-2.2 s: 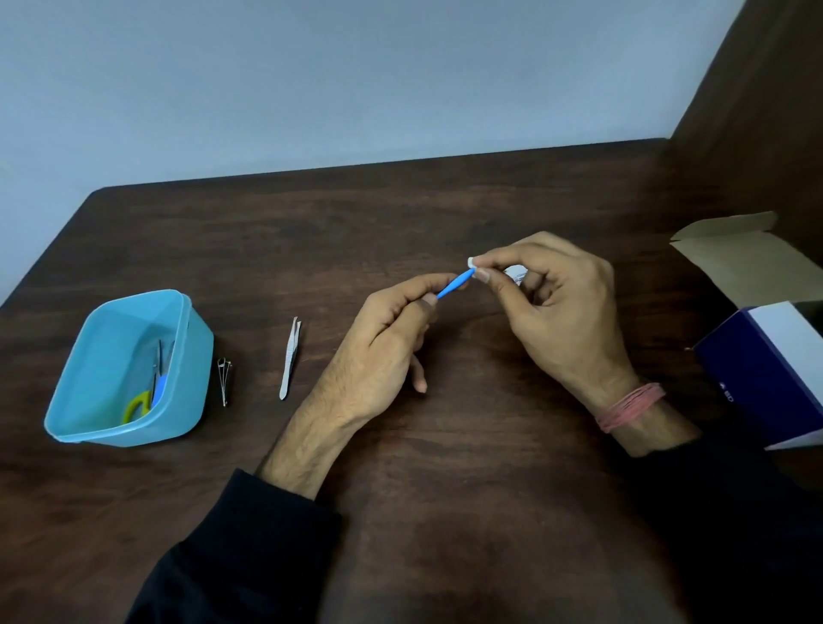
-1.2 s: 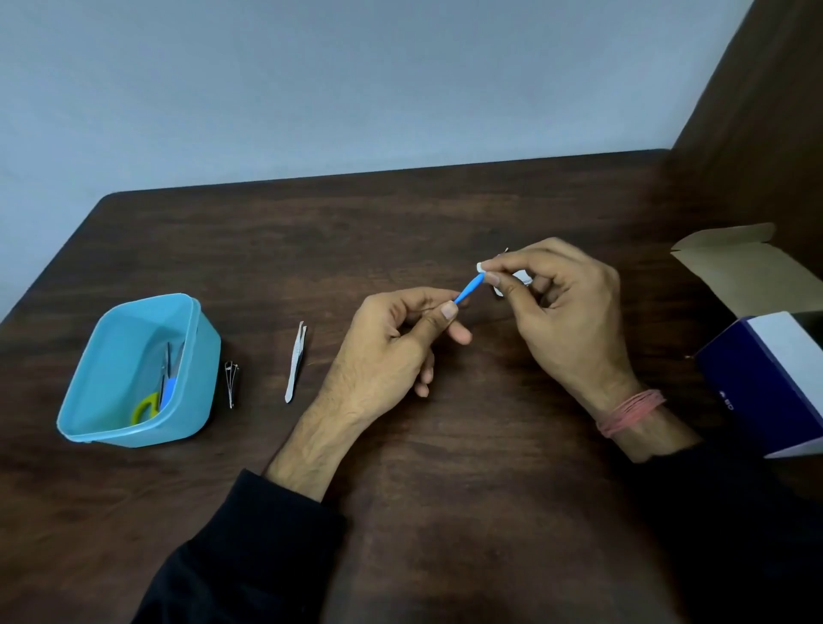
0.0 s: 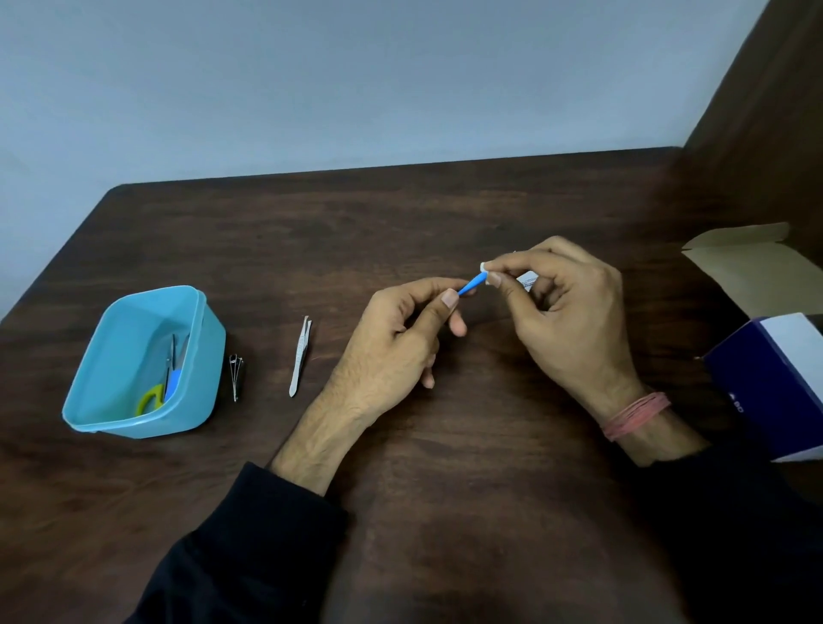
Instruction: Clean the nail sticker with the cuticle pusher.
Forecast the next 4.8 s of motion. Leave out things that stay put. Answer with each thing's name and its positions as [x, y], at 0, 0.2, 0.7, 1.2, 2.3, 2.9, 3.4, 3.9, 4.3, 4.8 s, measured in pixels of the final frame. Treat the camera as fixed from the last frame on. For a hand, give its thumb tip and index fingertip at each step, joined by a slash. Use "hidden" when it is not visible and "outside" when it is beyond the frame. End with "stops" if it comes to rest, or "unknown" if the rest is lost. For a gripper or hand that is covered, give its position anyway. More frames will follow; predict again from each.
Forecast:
blue cuticle pusher: [477, 280] [474, 281] [468, 290] [482, 275] [466, 295] [473, 286] stops
small white folded pad (nail sticker): [484, 266] [475, 270] [468, 280] [457, 297] [468, 288] [477, 276] [483, 273] [481, 273] [489, 267] [492, 262]
left hand: [444, 294]/[469, 289] [443, 296]/[474, 286] [444, 303]/[479, 290] [445, 303]/[479, 289] [442, 306]/[477, 294] [441, 306]/[476, 290] [439, 308]/[474, 289] [434, 309]/[473, 288] stops
right hand: [498, 276]/[491, 269] [491, 281]/[485, 273] [489, 289]/[481, 280] [484, 294]/[475, 290] [489, 291]/[481, 284] [498, 283]/[491, 276] [499, 281]/[494, 274] [493, 278]/[490, 274] [503, 274]/[498, 269] [505, 269]/[501, 261]

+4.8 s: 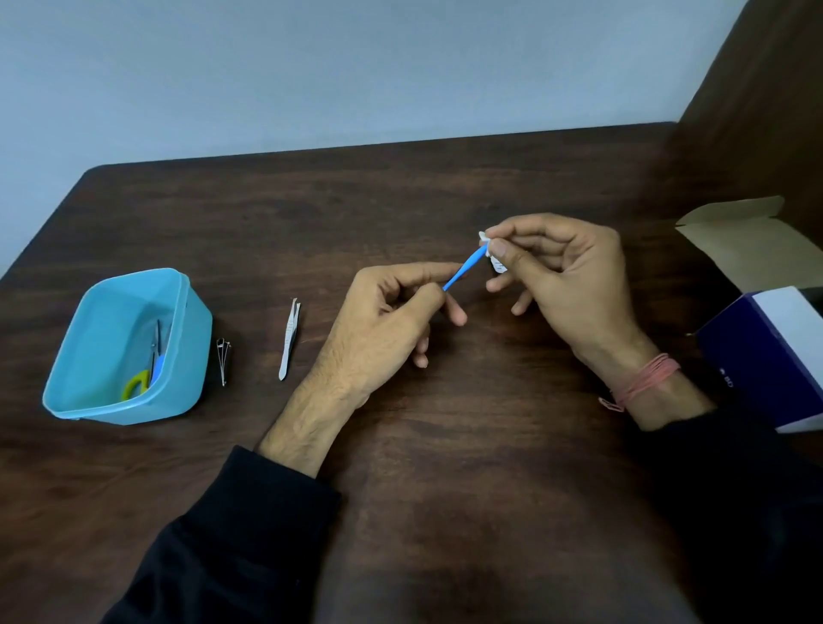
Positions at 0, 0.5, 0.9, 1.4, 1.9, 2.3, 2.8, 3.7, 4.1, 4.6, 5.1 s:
small white folded pad (nail sticker): [484, 239] [480, 240] [478, 242] [488, 234] [495, 233] [495, 230] [501, 224] [490, 233] [487, 237] [497, 228] [486, 237]
left hand: [425, 294]/[461, 270] [446, 285]/[462, 273] [454, 297]/[459, 276] [441, 281]/[455, 276] [433, 276]/[447, 275] [429, 273]/[445, 272] [438, 281]/[450, 272] [443, 282]/[454, 280] [440, 279]/[454, 277] [434, 274]/[449, 272] [431, 273]/[449, 271]
right hand: [496, 247]/[492, 238] [495, 247]/[492, 238] [493, 248]/[489, 237] [502, 241]/[499, 234] [512, 242]/[507, 232] [509, 240]/[505, 227] [511, 237]/[511, 228] [502, 242]/[499, 234] [501, 243]/[495, 236] [511, 232]/[508, 219] [500, 239]/[496, 229]

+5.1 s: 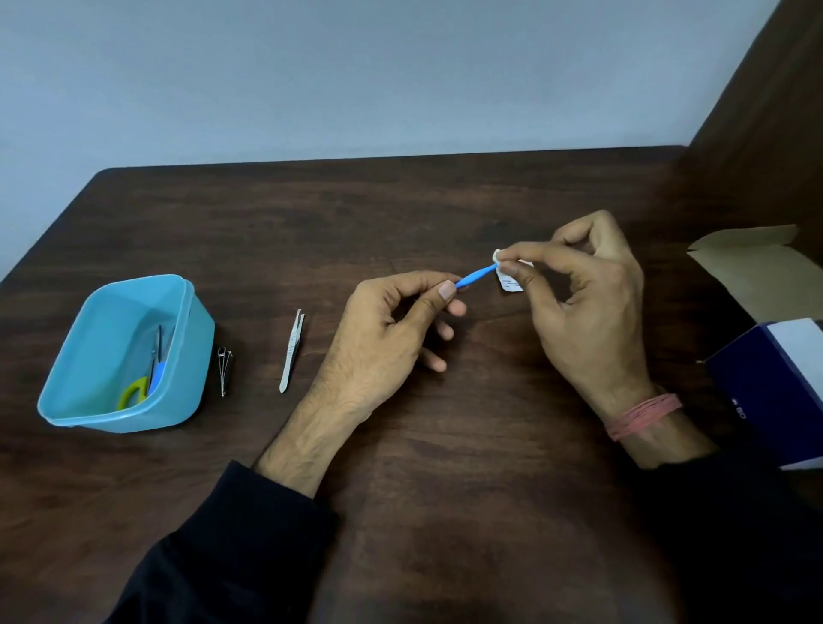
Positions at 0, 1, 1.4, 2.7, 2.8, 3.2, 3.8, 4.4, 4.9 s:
blue cuticle pusher: [472, 277] [473, 275] [473, 276] [468, 284] [471, 282] [490, 269] [497, 273] [493, 276] [484, 272]
small white folded pad (nail sticker): [496, 256] [492, 258] [486, 262] [470, 272] [476, 268] [462, 282] [457, 289] [457, 296] [454, 301]
left hand: [440, 290]/[458, 288] [441, 287]/[459, 287] [444, 288]/[462, 288] [438, 301]/[472, 290] [431, 306]/[471, 291] [445, 302]/[463, 272] [448, 305]/[459, 270] [434, 313]/[433, 281] [433, 319]/[440, 275]
right hand: [511, 258]/[507, 248] [510, 261]/[507, 248] [504, 264]/[499, 252] [488, 273]/[481, 261] [490, 270]/[484, 259] [481, 284]/[467, 271] [473, 290]/[459, 277] [471, 292]/[463, 276] [483, 292]/[462, 285]

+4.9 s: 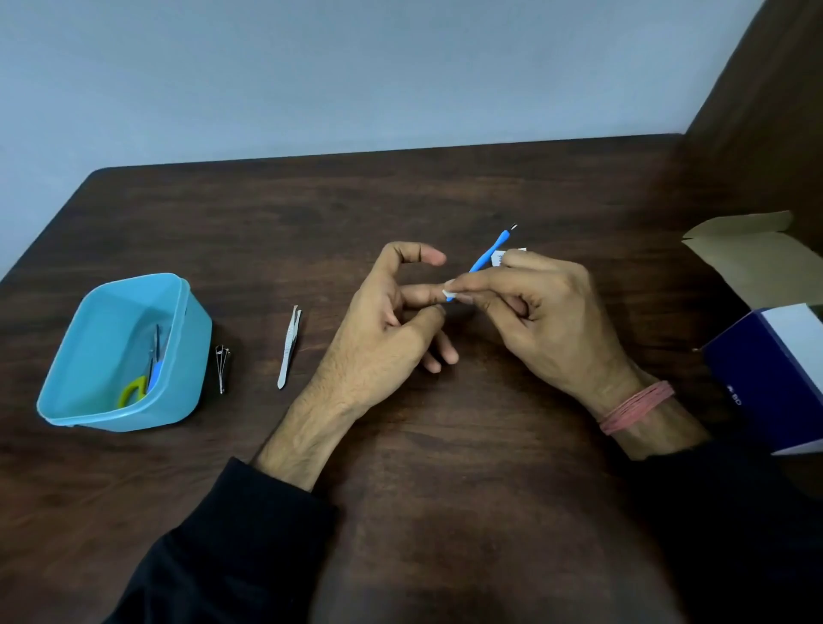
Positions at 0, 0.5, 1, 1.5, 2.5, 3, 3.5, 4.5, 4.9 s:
blue cuticle pusher: [478, 264] [463, 286] [467, 282] [496, 256] [485, 276] [488, 271] [453, 265] [463, 277] [460, 282]
small white folded pad (nail sticker): [449, 293] [454, 289] [463, 279] [511, 230] [491, 247] [496, 238] [486, 248] [466, 268] [462, 272]
left hand: [428, 312]/[435, 268] [448, 291]/[433, 277] [457, 292]/[454, 255] [470, 303]/[470, 274] [465, 300]/[476, 302] [471, 306]/[474, 278] [448, 279]/[456, 263] [455, 293]/[472, 279] [448, 286]/[476, 308]
right hand: [478, 284]/[457, 278] [471, 287]/[459, 283] [486, 266]/[469, 263] [518, 241]/[507, 226] [503, 249]/[504, 244] [506, 248]/[505, 245] [474, 293]/[472, 286] [481, 273]/[484, 265] [477, 274]/[479, 271]

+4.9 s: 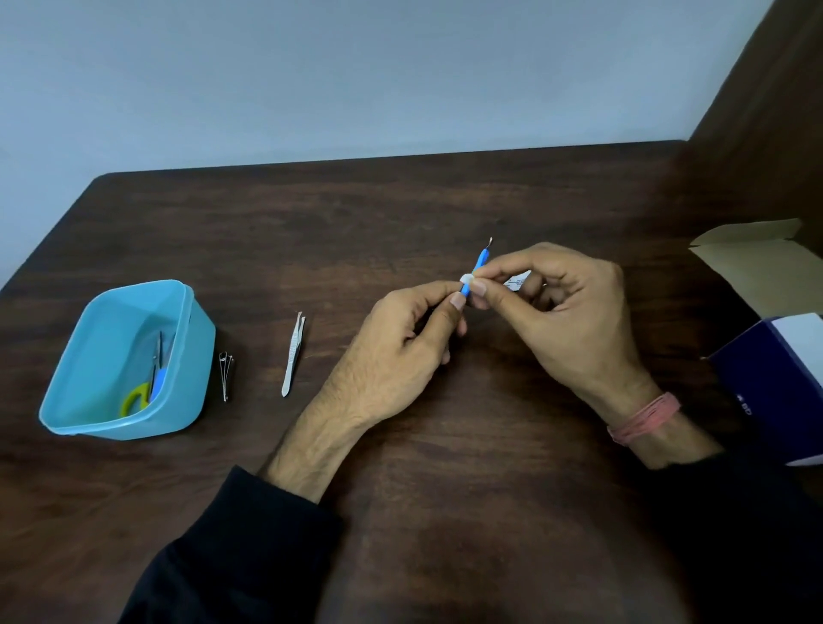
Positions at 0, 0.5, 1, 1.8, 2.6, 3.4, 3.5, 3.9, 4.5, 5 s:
small white folded pad (nail sticker): [467, 279] [470, 274] [459, 286] [472, 274] [483, 264] [463, 281] [480, 264] [485, 260] [501, 247] [478, 266]
left hand: [453, 293]/[482, 316] [454, 289]/[481, 308] [457, 301]/[470, 289] [467, 309]/[469, 287] [463, 308]/[465, 288] [459, 304]/[466, 293] stops
right hand: [482, 281]/[484, 278] [487, 278]/[488, 271] [477, 288]/[479, 283] [489, 277]/[493, 275] [497, 267]/[505, 264] [479, 288]/[481, 283] [490, 273]/[495, 271] [495, 270]/[499, 268] [511, 255]/[518, 254] [492, 273]/[496, 270]

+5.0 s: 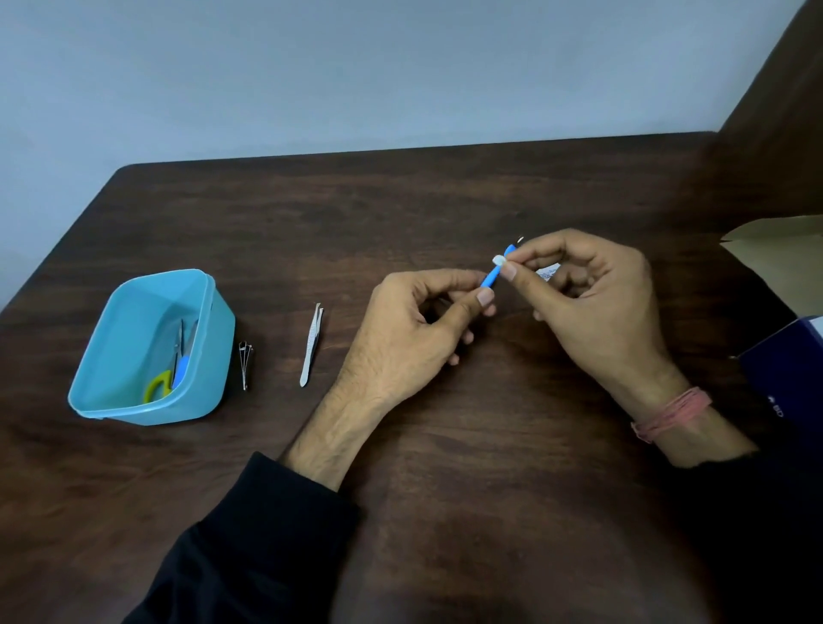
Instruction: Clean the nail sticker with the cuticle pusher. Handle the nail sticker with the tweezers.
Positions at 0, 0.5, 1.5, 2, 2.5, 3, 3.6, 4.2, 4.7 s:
blue cuticle pusher: [489, 282] [497, 262] [92, 343] [173, 350] [173, 357] stops
small white folded pad (nail sticker): [499, 260] [481, 284] [276, 361] [291, 367] [337, 324] [431, 275] [469, 235] [468, 240] [474, 242]
silver tweezers: [311, 344] [311, 344] [311, 344] [311, 344] [308, 347] [394, 314] [444, 259] [449, 266] [452, 270]
left hand: [476, 294]/[489, 285] [469, 302]/[482, 268] [80, 355]/[71, 351] [147, 352]/[119, 345] [312, 362]/[290, 340] [379, 316]/[373, 317] [431, 276]/[430, 262] [436, 281]/[435, 270] [439, 286]/[438, 277]
right hand: [513, 267]/[517, 264] [493, 290]/[496, 283] [292, 371]/[299, 369] [306, 374]/[314, 374] [344, 330]/[353, 330] [438, 284]/[435, 269] [483, 245]/[484, 239] [480, 254]/[475, 244] [483, 256]/[477, 249]

